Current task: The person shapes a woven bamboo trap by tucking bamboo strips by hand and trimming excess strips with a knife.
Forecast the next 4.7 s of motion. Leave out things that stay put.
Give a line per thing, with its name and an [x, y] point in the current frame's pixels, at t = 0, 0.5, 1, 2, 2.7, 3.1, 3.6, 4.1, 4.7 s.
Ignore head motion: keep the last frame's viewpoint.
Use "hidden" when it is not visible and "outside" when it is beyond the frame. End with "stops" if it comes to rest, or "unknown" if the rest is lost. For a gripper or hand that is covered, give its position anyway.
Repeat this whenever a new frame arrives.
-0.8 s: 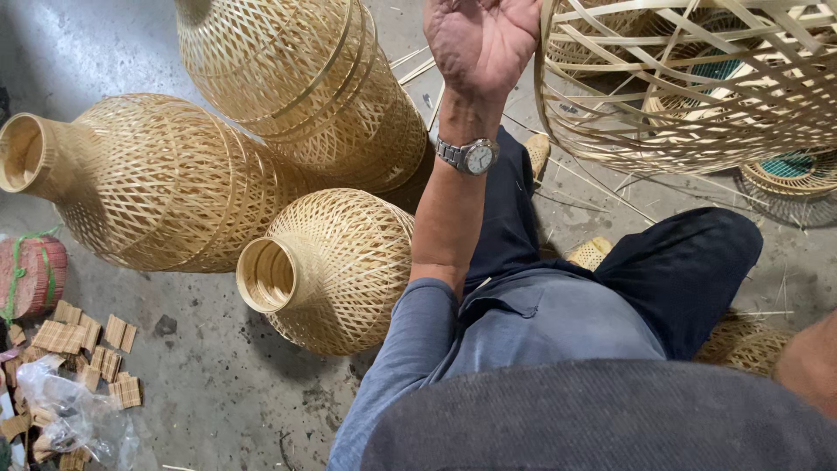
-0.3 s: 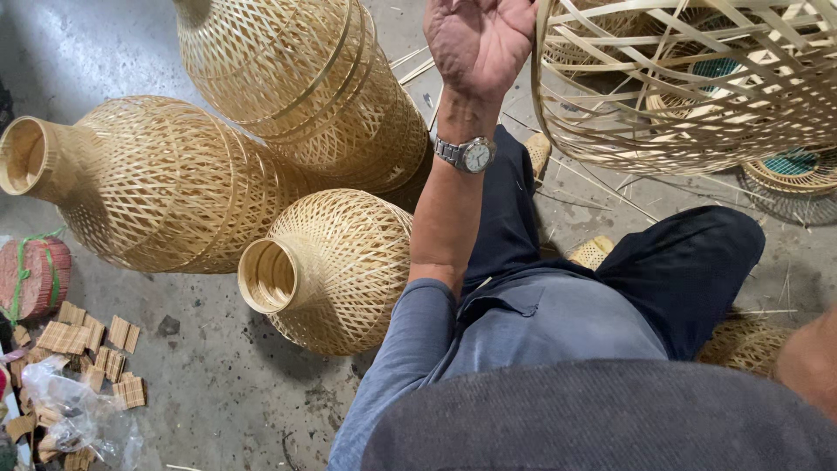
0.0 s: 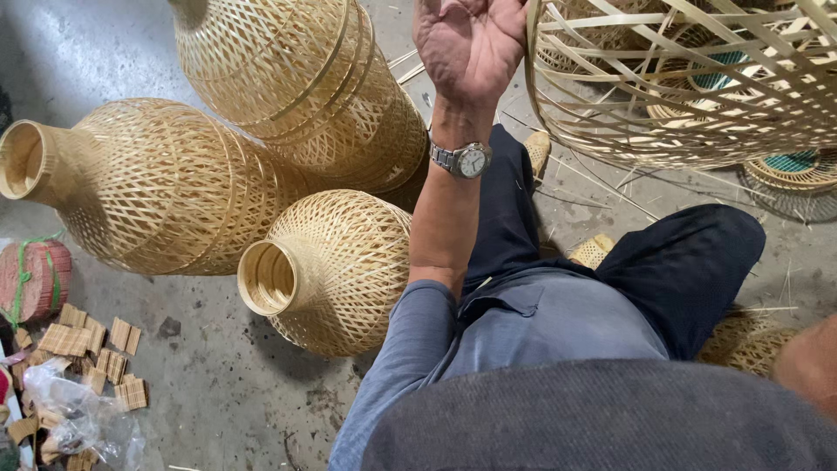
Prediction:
open-weave bamboo trap: hidden [684, 96] [696, 116] [645, 148] [631, 158] [617, 154] [612, 148] [627, 143] [639, 151]
wooden-handled knife: hidden outside outside [830, 188] [813, 196] [801, 180] [786, 160] [812, 143] [740, 274]

